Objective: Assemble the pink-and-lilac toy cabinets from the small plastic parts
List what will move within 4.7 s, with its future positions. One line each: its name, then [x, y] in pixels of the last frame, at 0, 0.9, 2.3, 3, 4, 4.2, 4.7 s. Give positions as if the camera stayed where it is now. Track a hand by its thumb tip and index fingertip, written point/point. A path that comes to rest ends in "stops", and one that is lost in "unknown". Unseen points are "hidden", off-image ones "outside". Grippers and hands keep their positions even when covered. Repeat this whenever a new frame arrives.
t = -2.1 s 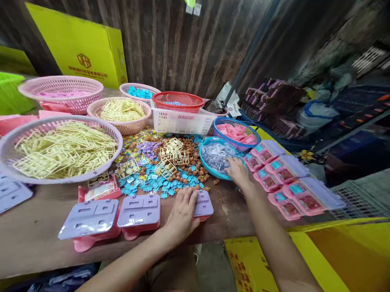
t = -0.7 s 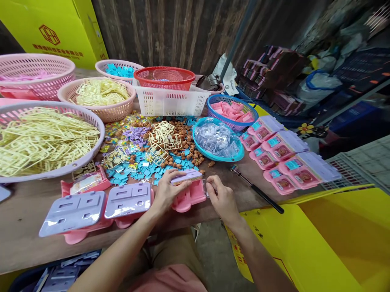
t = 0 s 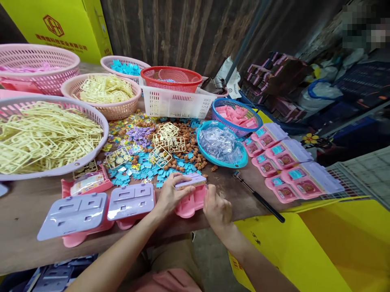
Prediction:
pink-and-lilac toy cabinet: [190, 195] [191, 191] [191, 199] [210, 188] stops
pink-and-lilac toy cabinet: [131, 204] [131, 204] [145, 203] [151, 204] [150, 207] stops
clear plastic cabinet door: hidden hidden hidden [178, 198] [163, 203] [165, 205] hidden
left hand: [195, 187]/[192, 182] [196, 190]/[189, 180] [141, 211]/[143, 184] [150, 194]/[152, 182] [155, 198]/[151, 184] [159, 201]/[152, 185] [154, 208]/[153, 190]
right hand: [208, 193]/[204, 192] [195, 198]/[195, 182] [171, 209]/[171, 214] [175, 197]/[174, 193] [160, 207]/[164, 187] [156, 212]/[162, 192] [171, 202]/[169, 187]

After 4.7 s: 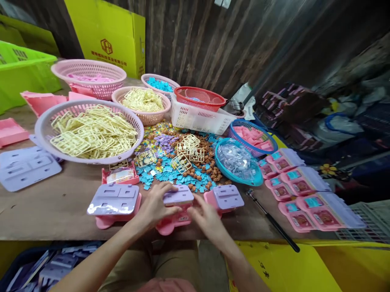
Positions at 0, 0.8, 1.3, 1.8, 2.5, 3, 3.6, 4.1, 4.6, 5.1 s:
pink-and-lilac toy cabinet: [115, 204] [116, 205] [98, 215] [97, 214] [99, 212] [97, 211] [101, 214] [97, 209] [106, 212] [104, 212]
clear plastic cabinet door: hidden [237, 166] [121, 211] [115, 203] [104, 209] [96, 212] [105, 217] [109, 215] [114, 214] hidden
left hand: [177, 206]/[177, 190] [113, 213]/[116, 184] [96, 203]/[100, 192] [94, 199]/[100, 191] [97, 199]/[103, 189] [95, 197]/[102, 189] [105, 212]/[101, 194] [97, 220]/[99, 198] [104, 208]/[103, 191] [106, 204]/[104, 190]
right hand: [193, 204]/[190, 190] [239, 156]/[245, 160] [125, 205]/[130, 208] [124, 203]/[126, 192] [126, 202]/[126, 192] [108, 215]/[121, 192] [106, 223]/[115, 206] [151, 211]/[151, 192] [113, 221]/[126, 194] [114, 209]/[125, 186]

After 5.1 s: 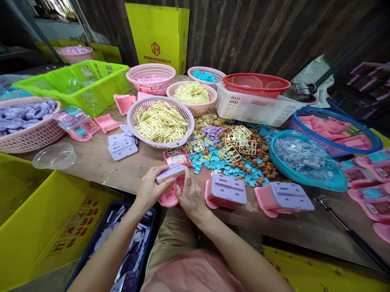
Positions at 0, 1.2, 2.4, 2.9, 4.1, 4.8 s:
pink-and-lilac toy cabinet: [171, 183] [169, 181] [169, 180] [170, 176] [173, 173] [174, 174]
right hand: [177, 183]/[183, 166] [185, 180]/[183, 163] [238, 162]/[242, 170] [244, 160]/[244, 166] [181, 182]/[180, 173] [174, 187]/[186, 174]

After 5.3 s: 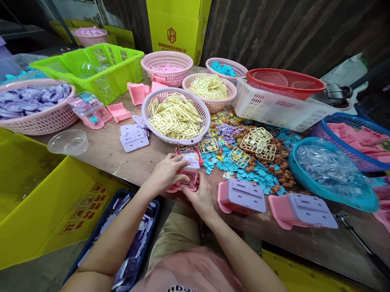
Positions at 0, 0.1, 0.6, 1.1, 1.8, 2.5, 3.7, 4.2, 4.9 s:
pink-and-lilac toy cabinet: [241, 197] [241, 197] [241, 197] [244, 195] [243, 192] stops
pink-and-lilac toy cabinet: [186, 171] [187, 172] [181, 180] stops
clear plastic cabinet door: hidden hidden hidden hidden [276, 212] hidden [267, 198] [255, 191] [254, 196]
small brown plastic figures: [227, 201] [232, 205] [264, 227] [279, 227] [301, 227] hidden hidden hidden hidden
left hand: [187, 179]/[189, 163] [186, 181]/[188, 165] [204, 200]/[213, 188] [248, 202]/[248, 180] [246, 192]/[243, 173] [250, 184]/[251, 175] [251, 182]/[253, 173] [249, 175]/[248, 178] [250, 194]/[246, 179]
right hand: [182, 184]/[191, 173] [182, 186]/[191, 174] [261, 226]/[255, 222] [243, 205]/[259, 195] [294, 224]/[292, 217] [252, 198]/[241, 196] [270, 209]/[259, 196] [247, 207]/[260, 191] [244, 197]/[254, 189]

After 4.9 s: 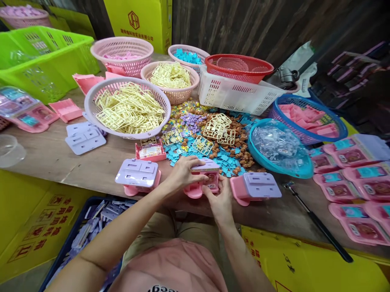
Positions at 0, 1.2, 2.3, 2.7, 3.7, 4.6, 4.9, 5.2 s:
pink-and-lilac toy cabinet: [256, 187] [244, 190] [241, 188] [239, 185] [243, 186] [252, 196] [242, 196] [242, 196]
pink-and-lilac toy cabinet: [203, 176] [190, 179] stops
clear plastic cabinet door: hidden hidden [272, 202] [272, 202] [253, 194] hidden hidden hidden
left hand: [207, 179]/[205, 165] [249, 201]/[246, 173] [243, 192]/[240, 169] [242, 188]/[240, 169] [242, 187]/[238, 168] [249, 212]/[256, 185] [221, 195]/[231, 176] [198, 184]/[205, 171]
right hand: [202, 183]/[212, 174] [246, 198]/[265, 184] [265, 178]/[254, 171] [253, 198]/[248, 191] [254, 205]/[252, 199] [249, 208]/[255, 194] [272, 185]/[267, 176] [226, 160]/[222, 157]

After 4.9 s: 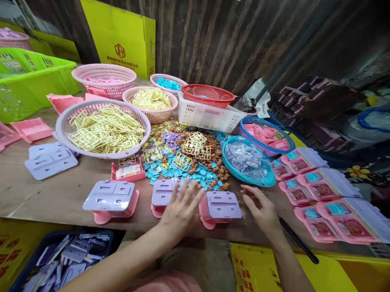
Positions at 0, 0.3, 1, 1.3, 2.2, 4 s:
small blue plastic piece: hidden hidden [229, 176] [239, 196] hidden hidden
left hand: [199, 211]/[206, 190] [178, 201]/[184, 187] [198, 170]/[201, 172] [202, 170]/[206, 174] [221, 178]/[216, 176] [233, 238]/[232, 218]
right hand: [243, 195]/[238, 187] [205, 175]/[201, 172] [231, 179]/[235, 186] [241, 198]/[247, 206] [244, 194]/[239, 196] [230, 239]/[225, 234]

